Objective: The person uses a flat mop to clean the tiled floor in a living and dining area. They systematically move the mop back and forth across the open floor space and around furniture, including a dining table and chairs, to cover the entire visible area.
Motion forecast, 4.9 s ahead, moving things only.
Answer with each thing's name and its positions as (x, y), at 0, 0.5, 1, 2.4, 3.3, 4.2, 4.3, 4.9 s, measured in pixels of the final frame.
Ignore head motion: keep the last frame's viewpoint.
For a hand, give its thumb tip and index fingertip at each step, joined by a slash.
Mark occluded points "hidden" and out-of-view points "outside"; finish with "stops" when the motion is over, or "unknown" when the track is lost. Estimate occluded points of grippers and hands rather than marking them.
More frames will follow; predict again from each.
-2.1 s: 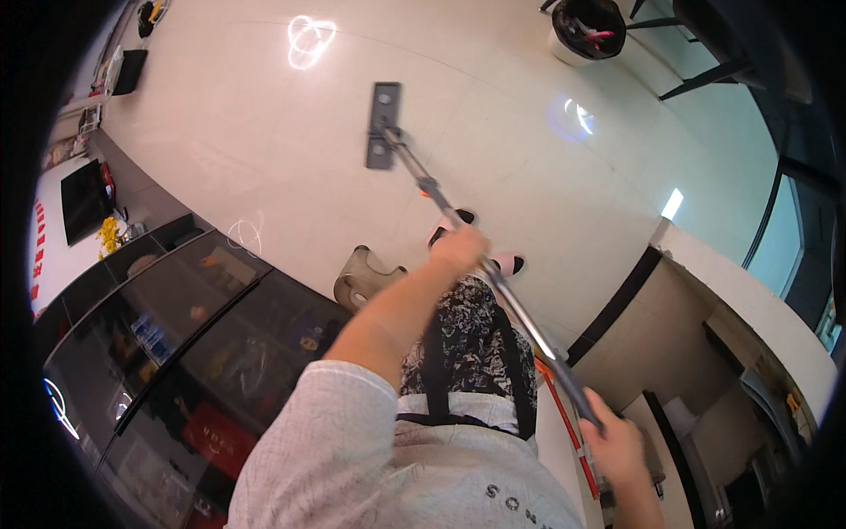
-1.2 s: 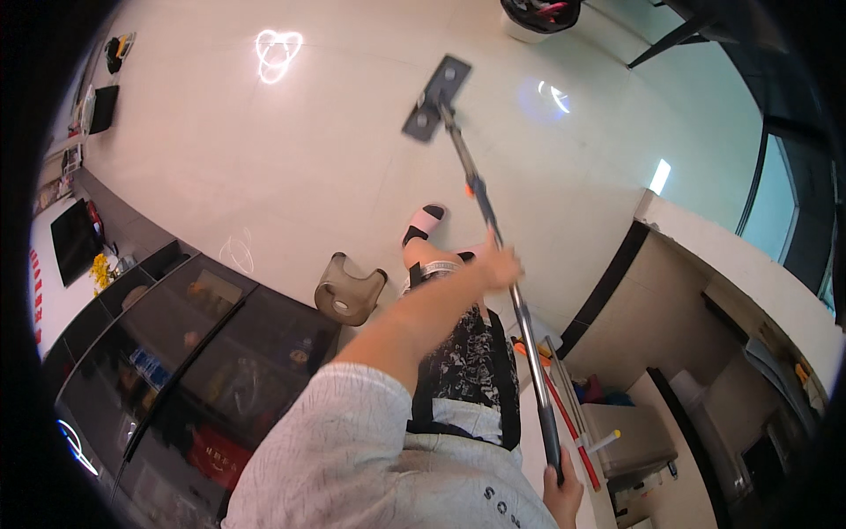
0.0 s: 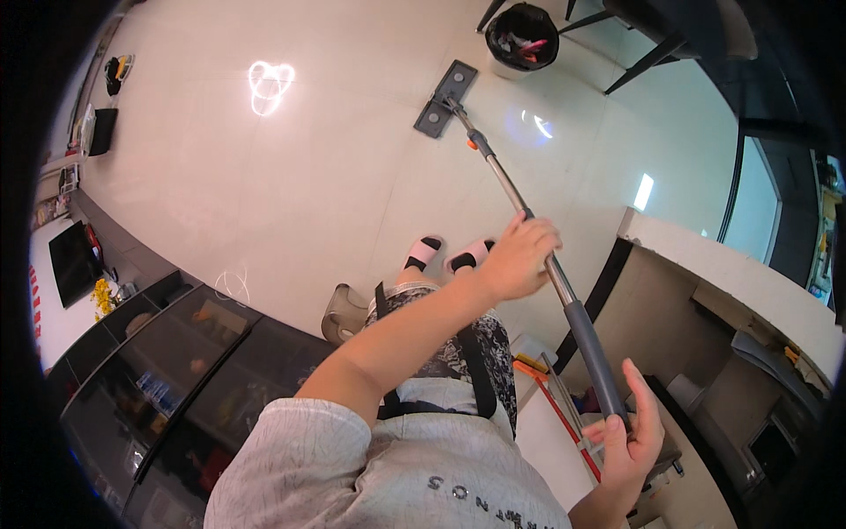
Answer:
flat mop with gray head and metal pole: (509, 188) (525, 172) (536, 163) (527, 145) (492, 192) (519, 286) (527, 296) (563, 298)
left hand: (546, 264)/(552, 246) (572, 239)/(566, 235) (580, 229)/(575, 225) (573, 220)/(569, 216) (507, 265)/(513, 255) (520, 338)/(521, 333) (529, 348)/(529, 343) (551, 358)/(552, 357)
right hand: (612, 422)/(628, 379) (639, 394)/(643, 357) (667, 384)/(662, 348) (659, 393)/(662, 343) (559, 426)/(576, 386) (569, 470)/(577, 451) (576, 477)/(584, 459) (572, 478)/(581, 462)

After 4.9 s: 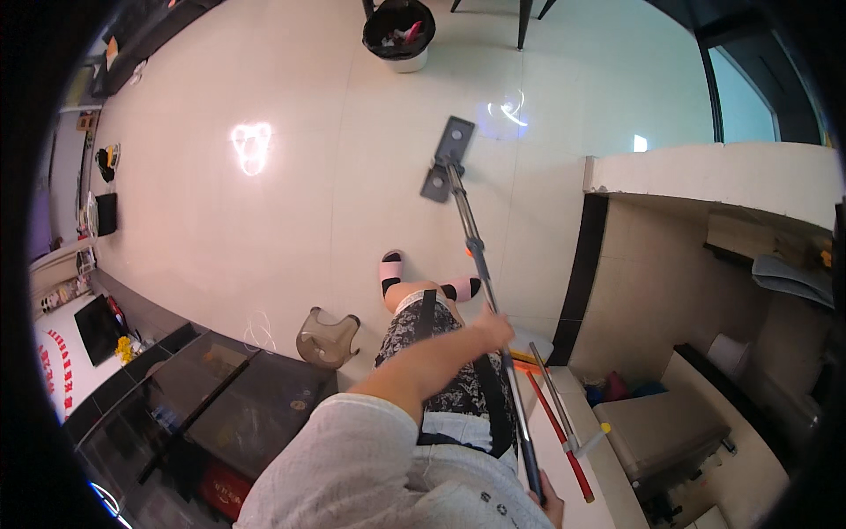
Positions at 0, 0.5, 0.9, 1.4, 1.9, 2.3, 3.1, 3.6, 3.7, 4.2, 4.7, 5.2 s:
flat mop with gray head and metal pole: (481, 263) (492, 130) (487, 37) (441, 58) (376, 75) (423, 121) (328, 98) (439, 139) (408, 118) (369, 65) (493, 156) (449, 43)
white trash bin with black liner: (399, 34) (399, 34) outside (329, 14) (288, 38) (266, 101) stops
left hand: (496, 341)/(499, 340) (510, 210)/(512, 210) (527, 92)/(530, 91) (493, 116)/(494, 113) (411, 132)/(414, 129) (469, 199)/(472, 198) (361, 151)/(363, 150) (497, 223)/(499, 221) (462, 192)/(468, 190) (396, 123)/(397, 120) (517, 261)/(519, 261) (441, 103)/(449, 105)
right hand: (533, 493)/(545, 471) (560, 401)/(581, 365) (669, 188)/(659, 134) (665, 173)/(647, 126) (526, 185)/(523, 149) (607, 341)/(607, 299) (419, 204)/(438, 178) (669, 363)/(662, 335) (620, 323)/(615, 279) (462, 180)/(472, 148) (588, 460)/(602, 426) (433, 178)/(449, 180)

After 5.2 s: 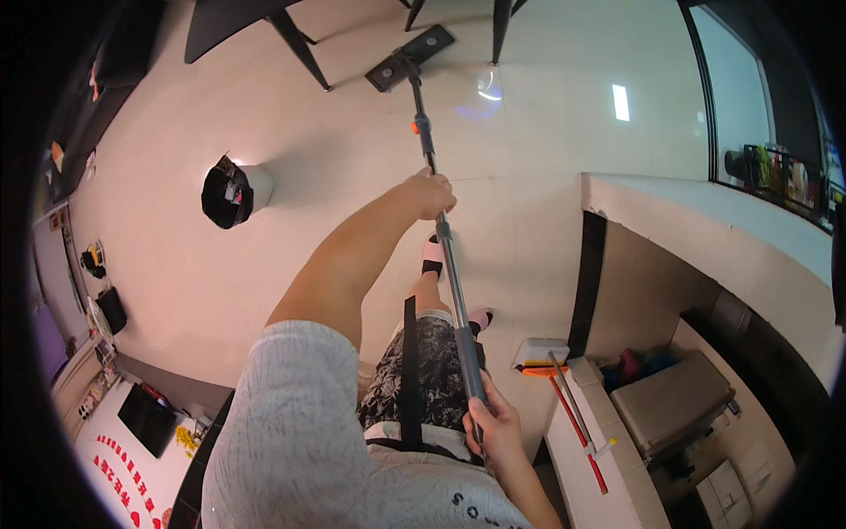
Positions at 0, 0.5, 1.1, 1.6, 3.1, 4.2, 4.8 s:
flat mop with gray head and metal pole: (430, 156) (464, 257) (471, 236) (480, 156) (508, 189) (501, 164) (539, 317)
left hand: (434, 215)/(443, 213) (483, 349)/(488, 348) (498, 319)/(498, 321) (485, 210)/(493, 209) (510, 259)/(517, 252) (476, 226)/(485, 218) (532, 383)/(538, 378)
right hand: (470, 402)/(477, 372) (525, 516)/(527, 500) (533, 492)/(535, 475) (528, 397)/(532, 373) (554, 441)/(566, 421) (501, 411)/(499, 390) outside

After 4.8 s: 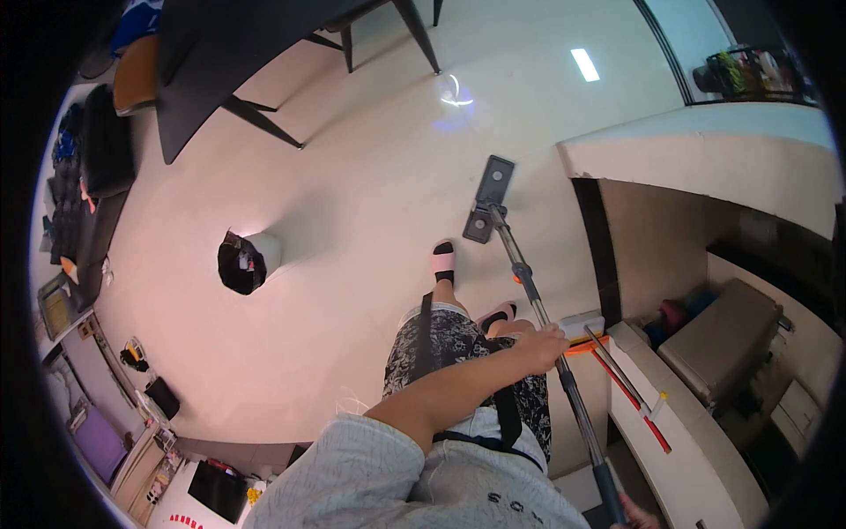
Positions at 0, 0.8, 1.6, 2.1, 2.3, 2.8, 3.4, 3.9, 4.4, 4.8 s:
flat mop with gray head and metal pole: (531, 291) (472, 275) (448, 303) (555, 342) (544, 338) (392, 289) (512, 283) (552, 329) (591, 212) (561, 79)
left hand: (550, 359)/(555, 352) (481, 327)/(485, 321) (459, 318)/(461, 310) (571, 391)/(572, 390) (561, 389)/(562, 387) (419, 296)/(422, 289) (527, 341)/(534, 342) (551, 397)/(552, 396) (587, 290)/(577, 280) (555, 160)/(561, 179)
right hand: (611, 528)/(616, 505) (552, 469)/(550, 443) (563, 450)/(558, 422) (616, 521)/(616, 513) (608, 522)/(610, 508) (524, 415)/(518, 384) (559, 485)/(565, 467) (561, 515)/(561, 504) (600, 351)/(591, 332) (558, 174)/(550, 168)

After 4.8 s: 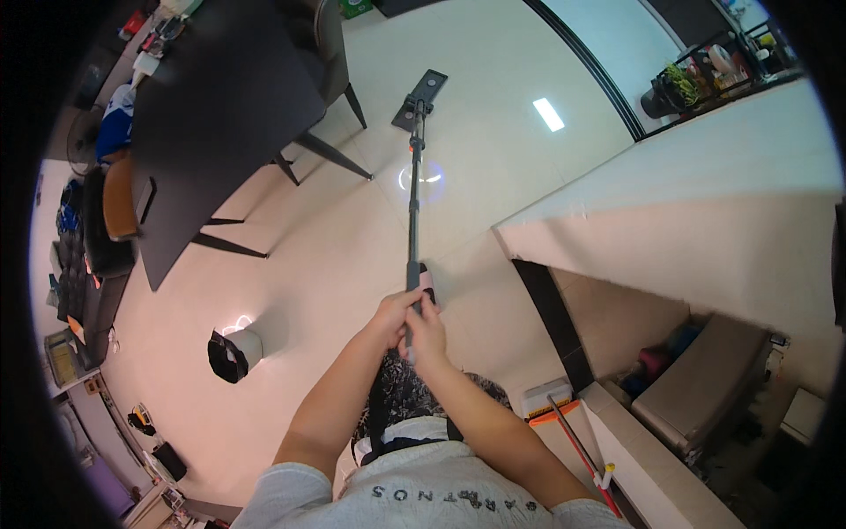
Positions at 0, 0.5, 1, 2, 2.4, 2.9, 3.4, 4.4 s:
flat mop with gray head and metal pole: (414, 205) (385, 99) (407, 69) outside outside (408, 24) (373, 8) (348, 5)
left hand: (416, 288)/(427, 303) (319, 223)/(339, 225) (354, 139)/(350, 152) outside outside outside (454, 3)/(444, 18) (394, 22)/(376, 28)
right hand: (409, 307)/(414, 295) (465, 175)/(458, 179) (371, 118)/(375, 125) (442, 3)/(447, 2) outside (416, 52)/(421, 55) (385, 31)/(388, 32) (352, 27)/(357, 24)

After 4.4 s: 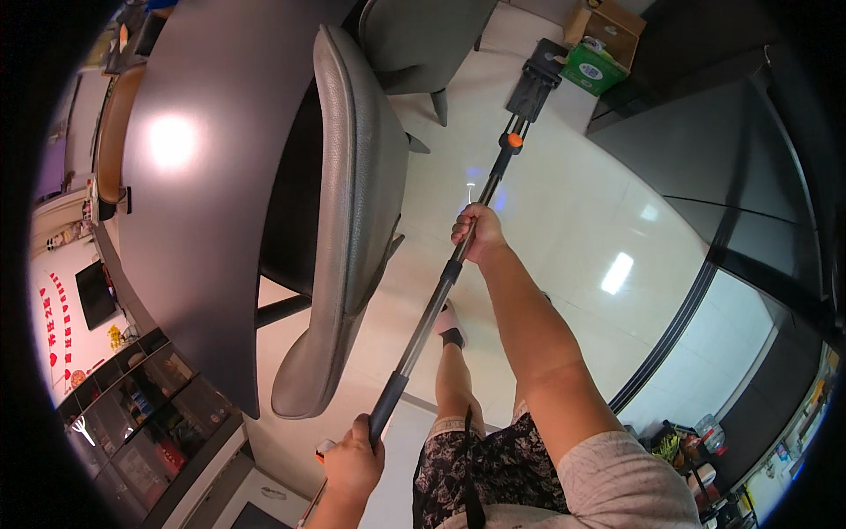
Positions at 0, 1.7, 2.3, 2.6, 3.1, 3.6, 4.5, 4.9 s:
flat mop with gray head and metal pole: (492, 185) (568, 129) (570, 123) (581, 95) (583, 140) (579, 86) (519, 131) (517, 203)
left hand: (376, 443)/(361, 418) (606, 517)/(577, 507) (617, 491)/(588, 486) (623, 483)/(596, 473) (626, 509)/(597, 501) (655, 410)/(617, 406) (607, 452)/(583, 446) (601, 513)/(590, 504)
right hand: (464, 210)/(473, 216) (537, 219)/(545, 223) (537, 206)/(540, 208) (553, 181)/(564, 183) (552, 222)/(560, 225) (552, 147)/(554, 150) (502, 178)/(509, 186) (523, 280)/(527, 268)

